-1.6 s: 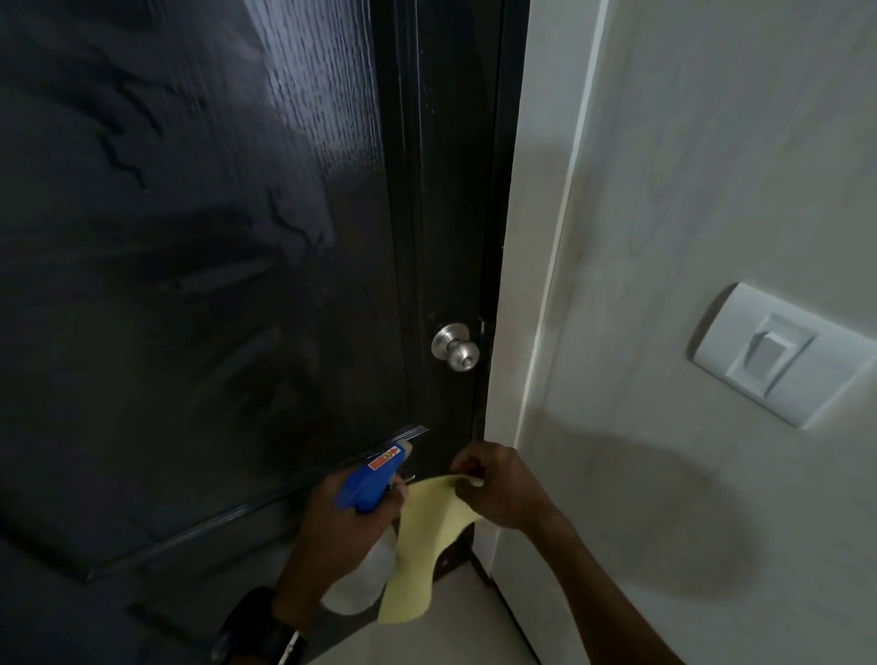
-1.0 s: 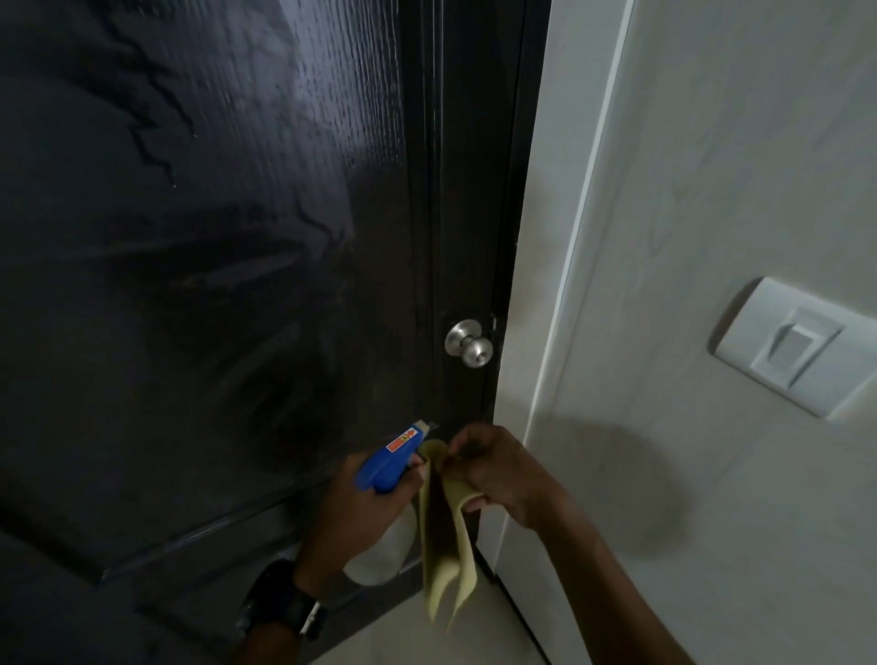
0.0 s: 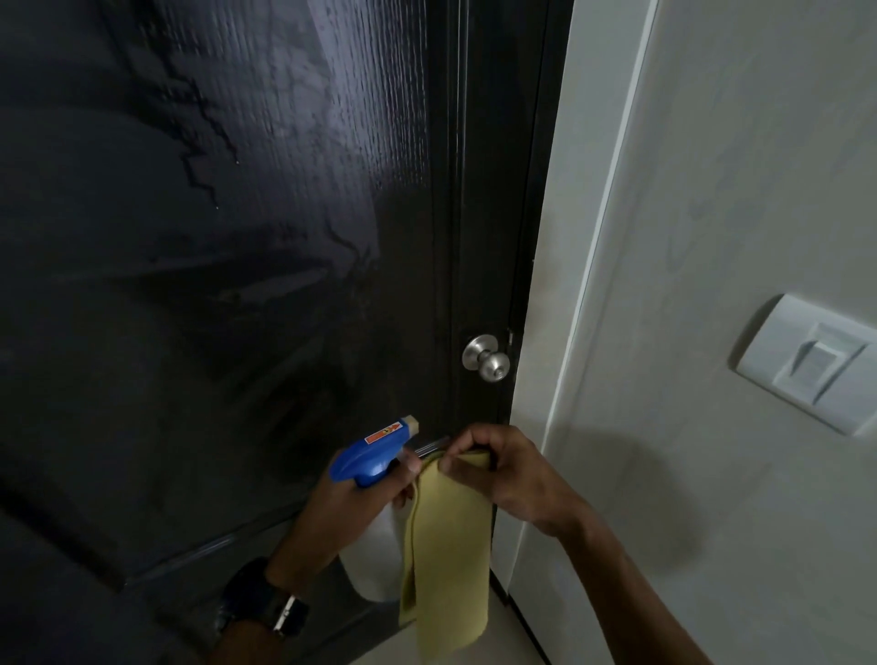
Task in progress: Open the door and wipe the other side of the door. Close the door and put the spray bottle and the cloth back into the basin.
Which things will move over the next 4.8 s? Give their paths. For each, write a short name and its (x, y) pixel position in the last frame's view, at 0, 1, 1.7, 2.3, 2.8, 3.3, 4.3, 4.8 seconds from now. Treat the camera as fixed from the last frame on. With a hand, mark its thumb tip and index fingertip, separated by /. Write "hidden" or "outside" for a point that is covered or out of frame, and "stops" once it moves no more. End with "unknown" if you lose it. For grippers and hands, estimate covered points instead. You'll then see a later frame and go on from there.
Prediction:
spray bottle with blue trigger head: (374, 521) (384, 520) (355, 483) (331, 512) (310, 605) outside hidden hidden
yellow cloth: (448, 548) (456, 528) (416, 470) (389, 481) (382, 554) outside hidden hidden
dark wooden door with silver knob: (267, 281) (267, 281) (267, 281) (242, 300) (244, 320) (276, 424) outside hidden
left hand: (408, 468)/(403, 470) (422, 496)/(404, 460) (388, 448)/(383, 432) (357, 464)/(345, 444) (336, 539)/(325, 519) outside unknown
right hand: (447, 462)/(444, 462) (445, 462)/(439, 460) (469, 379)/(473, 375) (471, 380)/(491, 359) (495, 419)/(516, 388) (672, 441)/(631, 447) unknown

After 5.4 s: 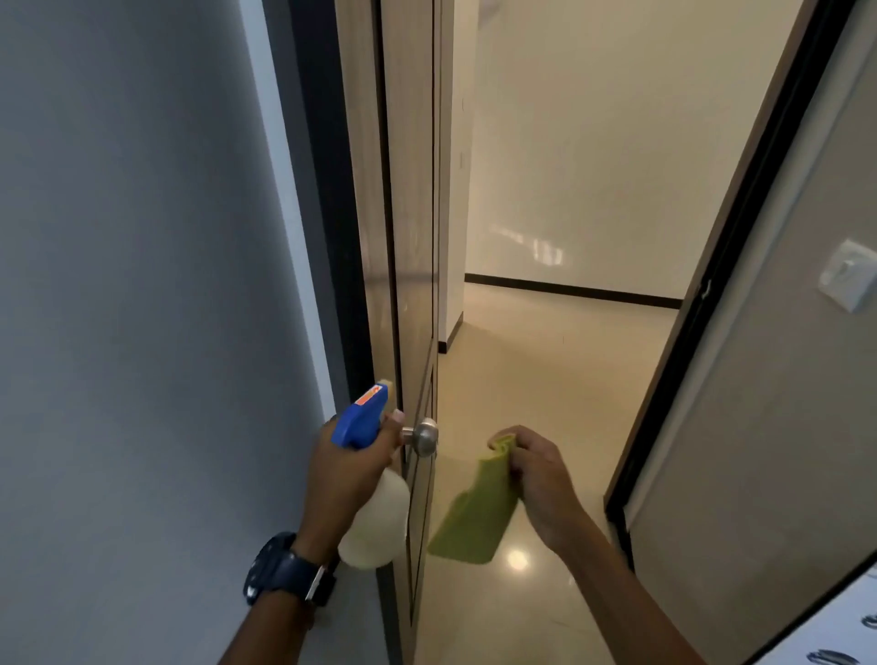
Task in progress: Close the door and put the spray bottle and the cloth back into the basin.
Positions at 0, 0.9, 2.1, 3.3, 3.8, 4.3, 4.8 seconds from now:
spray bottle with blue trigger head: (370, 483) (524, 452) (401, 426) (684, 358) (712, 333) (688, 294) (672, 270)
yellow cloth: (480, 510) (572, 462) (438, 455) (591, 417) (629, 416) (658, 382) (670, 341)
dark wooden door with silver knob: (391, 281) (457, 286) (337, 277) (448, 295) (511, 312) (589, 294) (618, 262)
left hand: (396, 420)/(392, 433) (513, 394)/(516, 401) (363, 385)/(359, 384) (676, 349)/(681, 347) (720, 328)/(724, 330) (704, 287)/(714, 288) (687, 262)/(689, 270)
right hand: (500, 458)/(488, 457) (509, 443)/(503, 430) (380, 446)/(353, 444) (590, 408)/(573, 431) (646, 402)/(600, 432) (686, 365)/(669, 392) (704, 323)/(701, 341)

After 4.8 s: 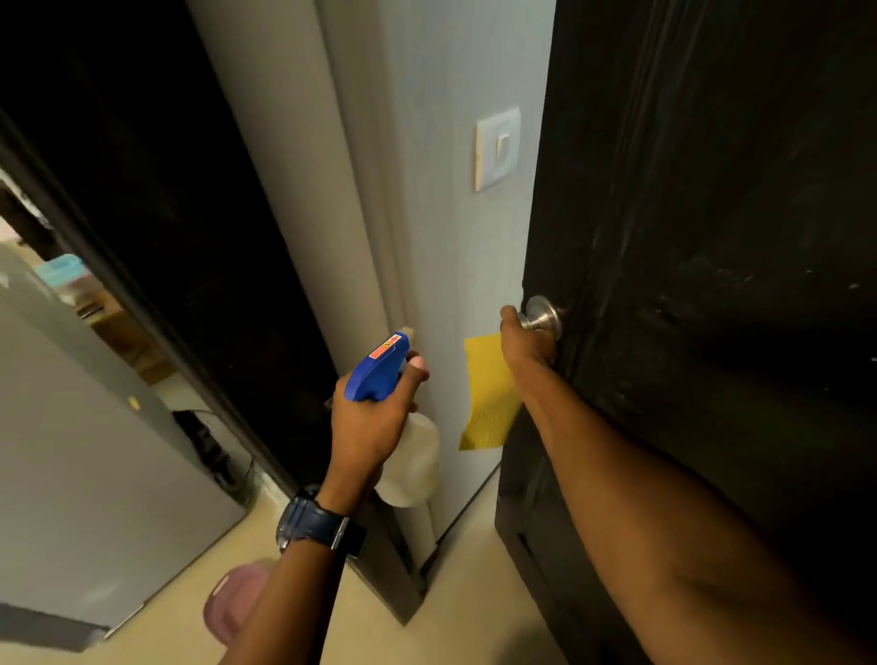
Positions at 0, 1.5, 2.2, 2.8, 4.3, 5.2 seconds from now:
spray bottle with blue trigger head: (395, 421) outside outside outside hidden outside
yellow cloth: (489, 392) (341, 591) outside outside hidden outside
dark wooden door with silver knob: (706, 302) (563, 438) hidden hidden hidden hidden
left hand: (417, 361)/(413, 368) (73, 630)/(72, 607) outside unknown
right hand: (508, 311)/(526, 313) (287, 467)/(360, 444) outside unknown

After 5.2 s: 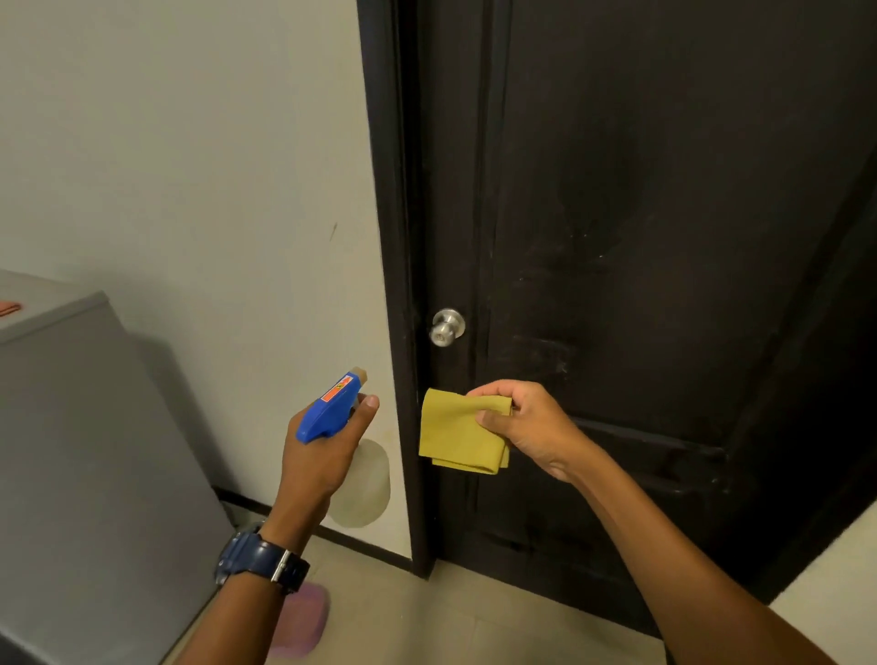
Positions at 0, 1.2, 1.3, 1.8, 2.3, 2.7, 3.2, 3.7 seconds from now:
spray bottle with blue trigger head: (347, 450) (160, 483) (170, 483) (217, 523) (254, 569) (256, 582) (257, 604) (255, 611)
yellow cloth: (463, 431) (267, 505) (267, 515) (282, 571) (294, 610) (290, 629) (290, 626) (287, 621)
left hand: (368, 397)/(362, 398) (178, 462)/(166, 475) (189, 466)/(178, 471) (230, 520)/(221, 515) (264, 568)/(257, 562) (265, 582)/(260, 569) (263, 602)/(258, 592) (253, 620)/(253, 603)
right hand: (478, 415)/(469, 396) (288, 498)/(279, 488) (285, 510)/(277, 502) (297, 565)/(294, 556) (307, 604)/(304, 595) (304, 622)/(304, 613) (299, 617)/(308, 608) (296, 618)/(307, 596)

